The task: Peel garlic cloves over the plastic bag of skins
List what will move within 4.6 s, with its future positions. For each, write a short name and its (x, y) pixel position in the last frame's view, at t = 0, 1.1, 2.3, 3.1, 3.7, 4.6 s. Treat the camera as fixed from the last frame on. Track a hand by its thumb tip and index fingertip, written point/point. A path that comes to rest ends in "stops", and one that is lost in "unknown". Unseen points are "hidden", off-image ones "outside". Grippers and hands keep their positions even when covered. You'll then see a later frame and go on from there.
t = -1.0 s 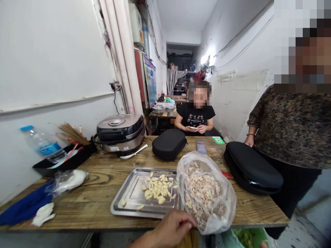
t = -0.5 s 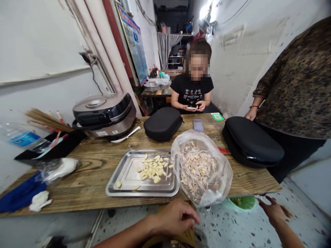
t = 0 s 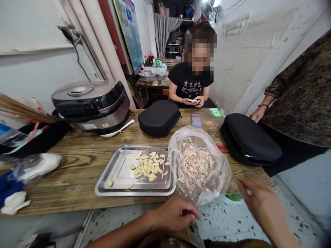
garlic clove: (249, 192) (196, 170) (207, 180) (207, 188) (210, 194) (226, 199)
left hand: (191, 219)/(202, 222) (195, 169)/(194, 165) (207, 183)/(208, 184) (213, 190)/(209, 190) (208, 196)/(209, 199) (223, 199)/(220, 202)
right hand: (236, 182)/(236, 184) (197, 172)/(196, 172) (209, 187)/(206, 177) (210, 193)/(205, 182) (215, 201)/(205, 194) (228, 202)/(223, 191)

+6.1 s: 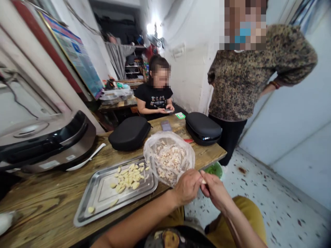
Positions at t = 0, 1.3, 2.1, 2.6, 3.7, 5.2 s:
garlic clove: (203, 180) (194, 181) (193, 178) (192, 179) (195, 181) (197, 179)
left hand: (201, 180)/(201, 189) (194, 171)/(190, 183) (187, 171)/(191, 176) (192, 174)/(191, 179) (192, 180)/(193, 186) (193, 175)/(193, 179)
right hand: (202, 171)/(203, 189) (194, 183)/(191, 186) (193, 181)/(191, 179) (194, 179)/(191, 177) (195, 180)/(196, 188) (197, 182)/(194, 178)

